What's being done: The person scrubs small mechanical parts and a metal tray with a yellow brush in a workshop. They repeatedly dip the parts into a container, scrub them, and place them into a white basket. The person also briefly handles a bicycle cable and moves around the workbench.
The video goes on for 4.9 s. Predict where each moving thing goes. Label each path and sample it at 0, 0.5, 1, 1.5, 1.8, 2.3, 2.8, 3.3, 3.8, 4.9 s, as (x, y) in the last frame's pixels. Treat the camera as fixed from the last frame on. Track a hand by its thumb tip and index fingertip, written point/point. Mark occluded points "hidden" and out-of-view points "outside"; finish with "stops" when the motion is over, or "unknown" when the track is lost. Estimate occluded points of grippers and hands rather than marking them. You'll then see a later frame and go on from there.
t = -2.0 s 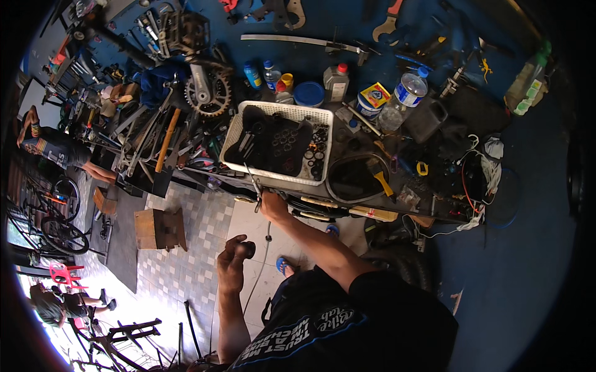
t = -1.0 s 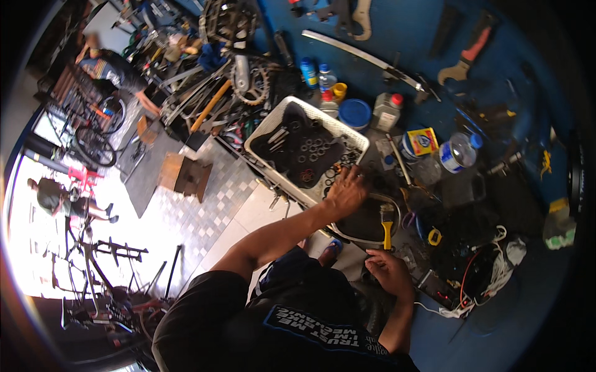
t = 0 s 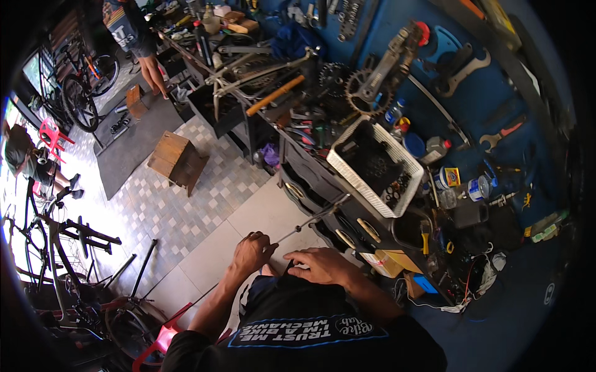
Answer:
dirty clear plastic bottle: hidden hidden hidden hidden hidden hidden (239, 158) (305, 219) (441, 279) (457, 172)
left hand: (281, 247)/(272, 248) (222, 246)/(217, 246) (212, 206)/(207, 204) (215, 207)/(212, 206) (196, 230)/(194, 231) (192, 239)/(189, 241) (197, 188)/(195, 186) (240, 212)/(239, 207) (293, 241)/(293, 235) (332, 231)/(330, 224)
right hand: (296, 270)/(293, 256) (243, 252)/(242, 242) (238, 205)/(238, 202) (248, 182)/(251, 177) (261, 168)/(265, 161) (267, 166)/(271, 159) (251, 172)/(258, 164) (310, 236)/(328, 227) (442, 280)/(458, 274) (453, 170)/(461, 166)

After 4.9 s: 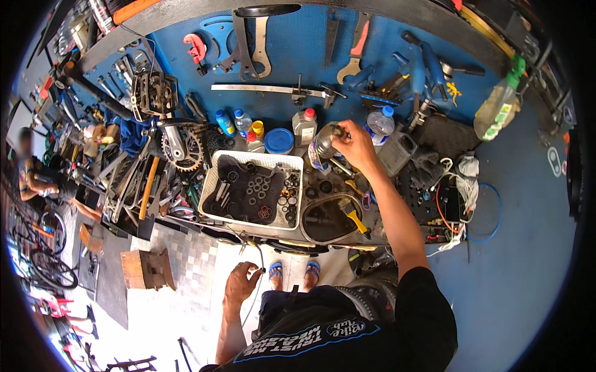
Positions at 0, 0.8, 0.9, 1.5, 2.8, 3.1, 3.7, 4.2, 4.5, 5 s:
dirty clear plastic bottle: (324, 147) (322, 159) stops
dark square funnel with yellow rim: hidden hidden hidden hidden hidden (57, 123) (61, 121) (55, 123) (53, 135) (62, 153)
left hand: (260, 272)/(254, 267) (251, 292)/(245, 288) (245, 298)/(239, 293) (178, 330)/(174, 326) (57, 143)/(58, 143) (63, 125)/(61, 125) (63, 121)/(62, 121) (58, 128)/(56, 127) (57, 141)/(53, 138) (66, 171)/(64, 163)
right hand: (331, 138)/(339, 126) (324, 151)/(328, 129) (326, 151)/(331, 124) (197, 263)/(192, 236) (95, 188)/(96, 178) (78, 162)/(81, 154) (80, 155)/(86, 151) (87, 166)/(90, 160) (79, 184)/(84, 175) (127, 328)/(134, 327)

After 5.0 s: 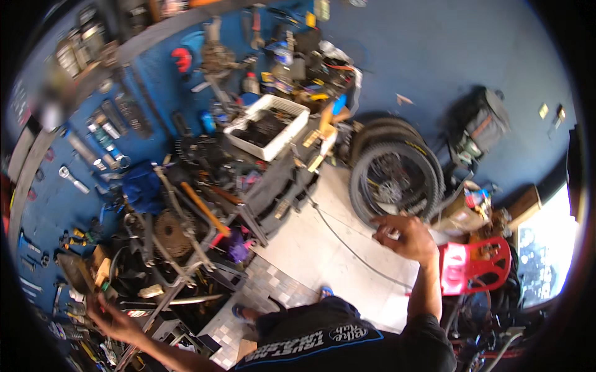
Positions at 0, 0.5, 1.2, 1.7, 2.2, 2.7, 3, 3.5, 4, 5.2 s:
oval metal tray: hidden (310, 103) (310, 103) (310, 103) (310, 103) (310, 103) (311, 102) (309, 83) (293, 80) (264, 55)
yellow-handled brush: (315, 96) (315, 96) (315, 96) (315, 96) (315, 96) (311, 104) (313, 100) (311, 76) (299, 63) (278, 31)
dark square funnel with yellow rim: (76, 273) (310, 99) (277, 41) (281, 48) stops
left hand: (100, 296)/(89, 290) (295, 129)/(294, 118) (273, 58)/(269, 54) (273, 66)/(270, 62) (314, 124)/(313, 128) (306, 132)/(304, 137) (310, 124)/(310, 128) (306, 108)/(305, 111) (287, 106)/(286, 109) (246, 71)/(246, 72)
right hand: (374, 239)/(372, 223) (396, 226)/(394, 214) (369, 115)/(366, 111) (343, 86)/(338, 82) (317, 99)/(313, 94) (312, 109)/(308, 105) (315, 105)/(313, 104) (317, 84)/(312, 81) (308, 71)/(298, 67) (273, 30)/(271, 33)

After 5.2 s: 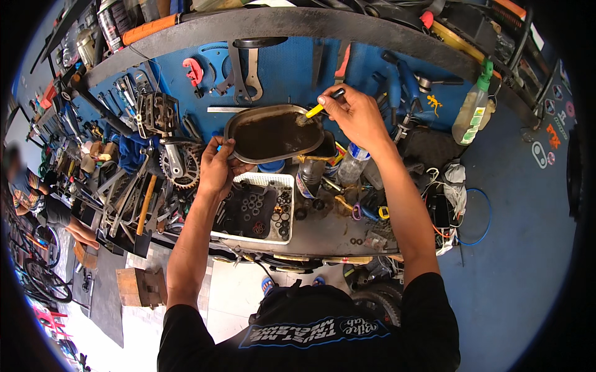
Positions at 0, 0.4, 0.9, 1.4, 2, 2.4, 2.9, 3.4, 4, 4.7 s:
oval metal tray: (274, 134) (274, 133) (278, 132) (271, 137) (279, 136) (282, 134) (278, 126) (289, 125) (288, 118) (297, 111)
yellow-handled brush: (317, 109) (313, 111) (299, 105) (259, 123) (286, 134) (306, 134) (315, 131) (282, 105) (320, 119) (333, 136)
left hand: (229, 140)/(230, 142) (231, 139)/(232, 140) (238, 138)/(238, 141) (238, 139)/(238, 142) (237, 137)/(239, 141) (237, 132)/(240, 136) (240, 125)/(240, 127) (253, 117)/(250, 119) (254, 109)/(250, 113) (266, 97)/(261, 107)
right hand: (321, 99)/(327, 100) (314, 103)/(323, 103) (294, 104)/(301, 103) (256, 124)/(259, 119) (283, 134)/(282, 131) (306, 133)/(303, 131) (317, 131)/(314, 127) (293, 107)/(290, 102) (322, 121)/(319, 114) (336, 141)/(330, 133)

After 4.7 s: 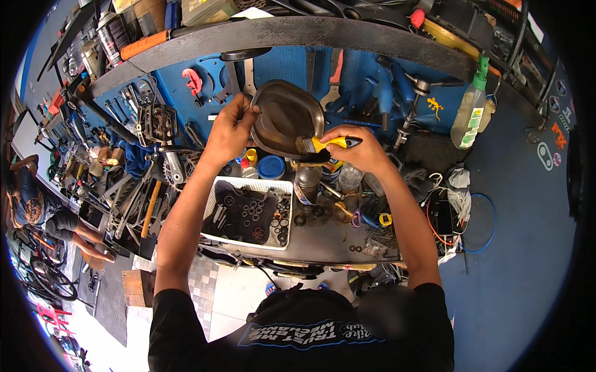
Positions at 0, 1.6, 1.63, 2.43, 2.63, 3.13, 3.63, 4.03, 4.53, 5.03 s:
oval metal tray: (287, 119) (304, 120) (306, 119) (306, 115) (306, 117) (285, 101) (233, 169) (267, 228) (326, 246) (328, 240)
yellow-handled brush: (324, 143) (320, 129) (313, 130) (345, 128) (338, 137) (331, 154) (338, 137) (378, 159) (388, 247) (389, 251)
left hand: (258, 107)/(253, 116) (271, 107)/(259, 113) (272, 106)/(261, 113) (281, 105)/(269, 107) (278, 112)/(268, 112) (248, 105)/(239, 109) (193, 181)/(195, 182) (229, 230)/(230, 238) (294, 243)/(289, 238) (299, 242)/(293, 232)
right hand: (330, 148)/(323, 140) (320, 141)/(324, 130) (315, 143)/(318, 131) (342, 130)/(348, 124) (339, 135)/(343, 135) (331, 148)/(337, 147) (333, 145)/(341, 139) (376, 175)/(385, 165) (380, 260)/(385, 253) (390, 254)/(399, 234)

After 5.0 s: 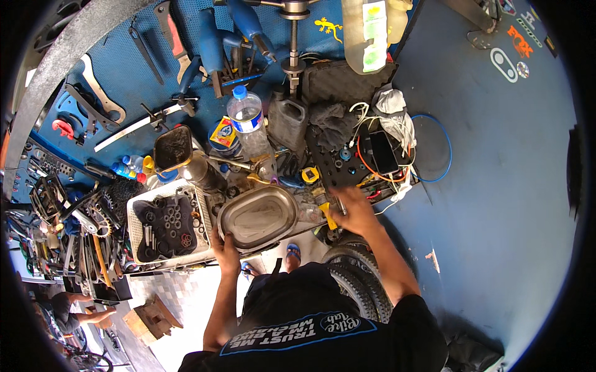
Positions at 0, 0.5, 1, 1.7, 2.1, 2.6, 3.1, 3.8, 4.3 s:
oval metal tray: (258, 217) (257, 218) (259, 225) (256, 202) (264, 218) (263, 193) (244, 197) (257, 205) (254, 211)
dark grey rag: (331, 125) (328, 117) (230, 204) (269, 202) (256, 190) (290, 198) (286, 185) (262, 199) (267, 198)
left hand: (228, 233)/(220, 222) (229, 238)/(220, 221) (228, 217)/(225, 204) (237, 231)/(222, 216) (234, 187)/(232, 180) (228, 196)/(229, 194) (218, 203)/(219, 198) (230, 204)/(231, 193) (228, 208)/(228, 199)
right hand: (329, 213)/(332, 187) (341, 112)/(342, 102) (250, 206)/(246, 175) (278, 198)/(282, 188) (268, 199)/(271, 158) (294, 199)/(295, 191) (290, 198)/(300, 179) (248, 210)/(250, 192) (272, 218)/(267, 201)

